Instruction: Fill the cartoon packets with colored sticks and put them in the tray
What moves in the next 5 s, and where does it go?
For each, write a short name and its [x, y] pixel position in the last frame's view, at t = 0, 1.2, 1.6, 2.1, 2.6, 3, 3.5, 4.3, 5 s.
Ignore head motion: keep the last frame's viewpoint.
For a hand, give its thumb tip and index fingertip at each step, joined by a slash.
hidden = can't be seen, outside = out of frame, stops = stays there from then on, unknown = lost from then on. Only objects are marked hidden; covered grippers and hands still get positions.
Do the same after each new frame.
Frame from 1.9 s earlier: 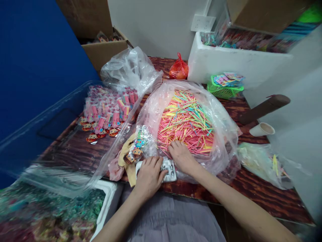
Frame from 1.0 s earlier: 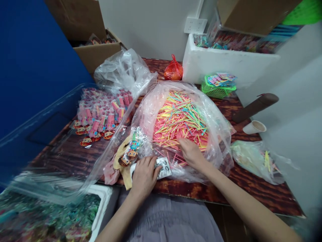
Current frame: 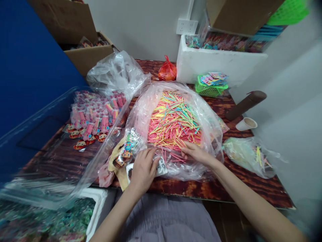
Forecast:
cartoon foil packet: [152, 168] [152, 168] [148, 167] [143, 167] [144, 167] [151, 170] [152, 174] [157, 177] [149, 175]
bunch of pink and yellow sticks: [181, 147] [180, 161] [180, 163] [181, 162] [180, 163] [180, 163] [177, 161] [165, 152] [150, 170]
left hand: [158, 158]/[159, 150] [155, 165]/[154, 155] [150, 158]/[149, 161] [147, 153]/[145, 152] [151, 152]/[148, 155] [156, 153]/[154, 156] [157, 156]/[156, 156] [158, 161]/[161, 160] [149, 163]/[151, 161]
right hand: [180, 149]/[183, 153] [177, 162]/[174, 163] [177, 162]/[174, 165] [177, 162]/[174, 165] [176, 162]/[173, 164] [176, 163]/[173, 164] [177, 161]/[175, 162] [161, 152]/[157, 151] [155, 167]/[149, 166]

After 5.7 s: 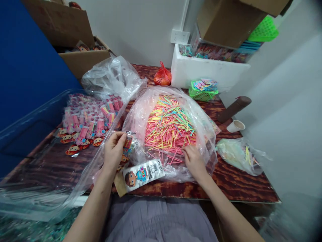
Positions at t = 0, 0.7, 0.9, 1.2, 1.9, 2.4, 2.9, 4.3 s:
cartoon foil packet: [144, 175] [144, 175] [144, 175] [144, 175] [144, 175] [144, 175] [153, 168] [146, 165]
bunch of pink and yellow sticks: hidden hidden hidden [191, 141] [179, 161] [181, 163] [177, 162] [191, 148]
left hand: [126, 135]/[127, 136] [128, 138]/[126, 133] [128, 141]/[127, 135] [135, 145]/[134, 140] [154, 156]/[155, 148] [171, 168]/[173, 153] [150, 160]/[149, 162] [144, 156]/[148, 156]
right hand: [184, 152]/[179, 153] [193, 148]/[192, 149] [193, 148]/[192, 149] [189, 147]/[187, 151] [181, 160]/[177, 161] [178, 164]/[174, 165] [176, 162]/[172, 164] [186, 149]/[184, 151]

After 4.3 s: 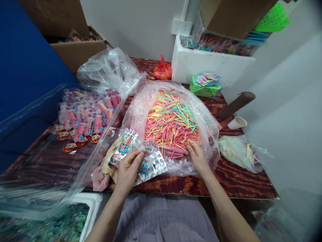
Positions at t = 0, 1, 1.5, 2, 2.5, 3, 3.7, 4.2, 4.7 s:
cartoon foil packet: [144, 164] [155, 169] [150, 172] [146, 183] [126, 151] [127, 144] [126, 143] [121, 144] [122, 150]
bunch of pink and yellow sticks: [191, 145] [176, 138] [163, 152] [147, 176] hidden hidden hidden hidden hidden
left hand: [143, 154]/[147, 154] [154, 162]/[157, 162] [150, 162]/[152, 157] [146, 166]/[150, 164] [127, 136]/[127, 142] [126, 135]/[122, 128] [129, 144]/[128, 137] [137, 144]/[138, 139] [151, 152]/[152, 143]
right hand: [186, 146]/[183, 148] [175, 133]/[173, 133] [166, 151]/[164, 142] [151, 164]/[143, 161] [193, 143]/[189, 145] [187, 143]/[185, 143] [167, 133]/[162, 133] [160, 117]/[158, 119] [171, 151]/[169, 153]

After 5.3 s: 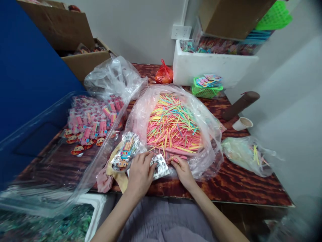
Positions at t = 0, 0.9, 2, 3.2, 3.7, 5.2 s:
cartoon foil packet: [153, 167] [143, 166] [143, 163] [148, 167] [151, 171] [138, 168]
bunch of pink sticks: [174, 161] [181, 145] [175, 154] [188, 137] [170, 144] [147, 156]
left hand: [156, 163]/[155, 153] [145, 155]/[146, 158] [145, 152]/[147, 153] [152, 158]/[155, 156] [155, 159]/[158, 158] [141, 153]/[141, 149]
right hand: [171, 161]/[168, 163] [179, 145]/[177, 146] [172, 155]/[168, 154] [183, 137]/[180, 137] [170, 139]/[170, 140] [159, 184]/[162, 183]

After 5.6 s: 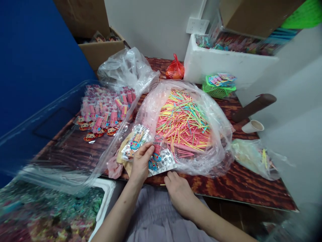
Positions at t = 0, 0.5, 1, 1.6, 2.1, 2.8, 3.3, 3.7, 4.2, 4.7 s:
cartoon foil packet: [154, 159] [160, 158] [159, 158] [164, 159] [166, 158] [162, 163] [138, 143] [136, 143] stops
bunch of pink sticks: [157, 149] [162, 152] [164, 153] [172, 158] [169, 150] hidden hidden hidden hidden hidden
few yellow sticks: hidden hidden [176, 134] [197, 137] [170, 146] hidden hidden hidden hidden hidden
left hand: [153, 147]/[152, 144] [157, 151]/[159, 149] [159, 153]/[161, 150] [165, 159]/[169, 156] [166, 151]/[167, 148] [166, 161]/[166, 156] [138, 139]/[140, 137] [134, 143]/[136, 141] [136, 144]/[138, 144] [136, 145]/[139, 144]
right hand: [171, 184]/[166, 185] [187, 150]/[188, 153] [176, 135]/[176, 137] [195, 136]/[205, 120] [177, 141]/[174, 142] [169, 150]/[164, 154] [163, 155]/[159, 158] [146, 132]/[143, 130] [146, 134]/[142, 131] [140, 130]/[140, 133]

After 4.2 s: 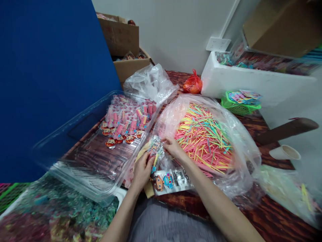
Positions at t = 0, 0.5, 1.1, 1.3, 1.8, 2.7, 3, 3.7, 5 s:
cartoon foil packet: [170, 181] [170, 181] [170, 181] [170, 181] [170, 181] [170, 181] [170, 181] [170, 181] [179, 176]
bunch of pink and yellow sticks: hidden hidden hidden hidden hidden [202, 159] [203, 187] hidden [206, 177]
left hand: [154, 157]/[156, 156] [155, 157]/[157, 156] [155, 146]/[151, 137] [157, 148]/[153, 138] [160, 156]/[159, 147] [200, 152]/[192, 134] [198, 161]/[199, 153] [217, 195]/[220, 173] [177, 166]/[178, 163]
right hand: [163, 146]/[160, 143] [158, 141]/[158, 145] [189, 152]/[184, 153] [192, 152]/[188, 148] [192, 146]/[189, 143] [199, 160]/[198, 163] [198, 181]/[194, 178] [202, 177]/[198, 175] [203, 176]/[198, 177]

